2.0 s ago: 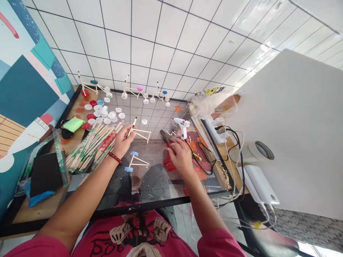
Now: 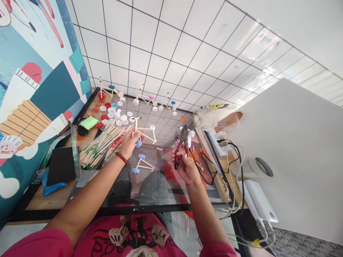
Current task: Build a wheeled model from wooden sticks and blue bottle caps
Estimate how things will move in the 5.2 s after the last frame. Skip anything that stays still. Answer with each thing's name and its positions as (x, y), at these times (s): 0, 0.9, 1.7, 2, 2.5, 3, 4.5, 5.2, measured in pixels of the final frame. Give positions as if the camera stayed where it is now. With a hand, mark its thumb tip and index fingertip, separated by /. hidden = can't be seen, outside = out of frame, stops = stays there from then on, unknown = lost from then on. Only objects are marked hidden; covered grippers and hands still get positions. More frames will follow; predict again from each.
wooden stick frame with one blue cap wheel: (144, 133) (144, 134) (145, 136) (145, 136) (148, 137) (147, 137) (149, 139) (148, 140)
red-handled pliers: (183, 143) (177, 143) (166, 147) (166, 147) (165, 148) (165, 147) (166, 148) (170, 152)
left hand: (142, 132)/(142, 130) (142, 133)/(141, 130) (142, 135)/(140, 129) (143, 136)/(141, 129) (145, 137)/(144, 131) (145, 137)/(146, 133) (149, 143)/(146, 131) (132, 141)/(135, 137)
right hand: (183, 155)/(178, 156) (174, 164)/(172, 151) (166, 159)/(163, 152) (168, 158)/(167, 151) (168, 158)/(168, 153) (169, 158)/(168, 152) (169, 159)/(169, 152) (159, 165)/(156, 163)

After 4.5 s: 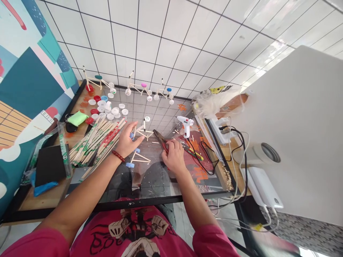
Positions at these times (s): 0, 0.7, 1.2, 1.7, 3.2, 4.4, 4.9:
triangular stick axle with two blue cap wheels: (137, 158) (137, 158) (137, 158) (144, 165) (152, 183) (153, 168) (151, 171)
red-handled pliers: (162, 140) (168, 154) stops
left hand: (142, 136)/(138, 123) (120, 135)/(122, 131) (130, 145)/(134, 142) (143, 156)/(145, 150) (147, 185)/(155, 187) (158, 164)/(157, 167) (156, 163)/(155, 166)
right hand: (165, 151)/(166, 144) (154, 158)/(152, 157) (141, 163)/(143, 157) (147, 167)/(147, 162) (151, 160)/(151, 156) (157, 156)/(155, 153) (157, 159)/(155, 154)

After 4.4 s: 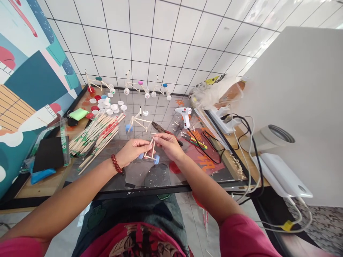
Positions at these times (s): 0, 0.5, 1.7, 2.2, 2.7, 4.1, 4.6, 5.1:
triangular stick axle with two blue cap wheels: (151, 152) (149, 155) (159, 144) (151, 130) (155, 138) (156, 143) (148, 151) (149, 150)
left hand: (155, 146)/(155, 151) (153, 145)/(154, 151) (152, 147)/(153, 141) (144, 135)/(142, 131) (147, 138)/(144, 137) (151, 144)/(150, 145) (148, 144)/(146, 143) (147, 140)/(147, 141)
right hand: (154, 138)/(153, 138) (154, 141)/(153, 139) (163, 130)/(157, 129) (163, 130)/(157, 129) (160, 137)/(157, 136) (159, 140)/(156, 137) (157, 149)/(154, 147) (157, 141)/(155, 142)

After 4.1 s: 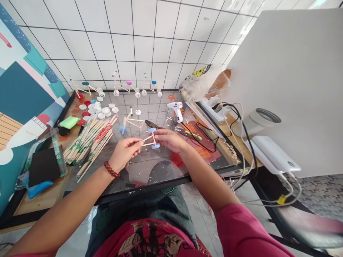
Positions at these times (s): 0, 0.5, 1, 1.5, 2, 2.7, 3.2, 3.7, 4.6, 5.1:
triangular stick axle with two blue cap wheels: (151, 141) (144, 150) (144, 149) (139, 145) (143, 150) (144, 154) (143, 156) (144, 154) stops
left hand: (145, 143)/(145, 144) (143, 143)/(141, 142) (141, 139)/(142, 140) (138, 135)/(138, 136) (143, 141)/(142, 139) (142, 142)/(143, 143) (141, 141)/(144, 144) (140, 140)/(142, 144) (140, 139)/(143, 142) (141, 141)/(144, 142)
right hand: (153, 138)/(150, 135) (153, 147)/(150, 145) (151, 139)/(150, 140) (179, 118)/(175, 118) (140, 144)/(142, 146) (141, 147)/(143, 150) (139, 150)/(142, 151) (142, 145)/(145, 150) stops

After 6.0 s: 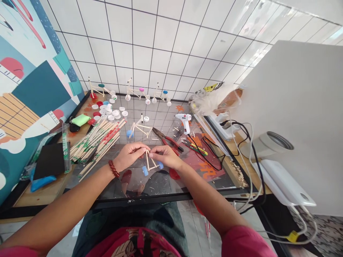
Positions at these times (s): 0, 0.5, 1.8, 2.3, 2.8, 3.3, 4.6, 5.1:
left hand: (147, 149)/(150, 152) (147, 149)/(150, 151) (148, 149)/(150, 149) (148, 149)/(150, 149) (148, 149)/(150, 150) (148, 149)/(149, 152) (133, 130)/(132, 125) (137, 132)/(134, 126)
right hand: (148, 156)/(149, 158) (148, 155)/(150, 158) (148, 155)/(149, 158) (148, 154)/(149, 157) (149, 154)/(151, 157) (148, 154)/(150, 158) (150, 137)/(150, 134) (148, 138)/(147, 137)

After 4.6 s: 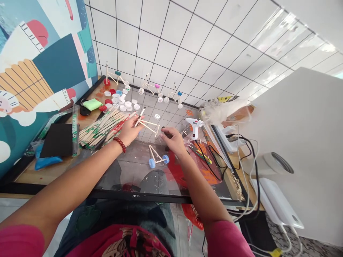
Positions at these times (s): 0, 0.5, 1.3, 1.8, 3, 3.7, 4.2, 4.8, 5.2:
wooden stick frame with one blue cap wheel: (147, 125) (149, 127) (148, 130) (148, 131) (147, 133) (145, 131) (147, 134) (145, 132) (144, 133)
red-handled pliers: (167, 133) (167, 133) (167, 133) (167, 133) (167, 133) (167, 133) (167, 133) (174, 136) (175, 138)
left hand: (146, 124)/(145, 119) (150, 127)/(147, 121) (146, 135)/(148, 116) (150, 130)/(150, 125) (153, 132)/(149, 131) (154, 136)/(146, 115) (148, 133)/(149, 127) (149, 128)/(145, 125) (148, 128)/(145, 127)
right hand: (160, 135)/(160, 132) (159, 136)/(158, 134) (158, 136)/(156, 133) (158, 135)/(155, 132) (160, 138)/(157, 138) (158, 140)/(155, 140) (162, 139)/(160, 137) (174, 144)/(176, 150) (185, 158)/(174, 145)

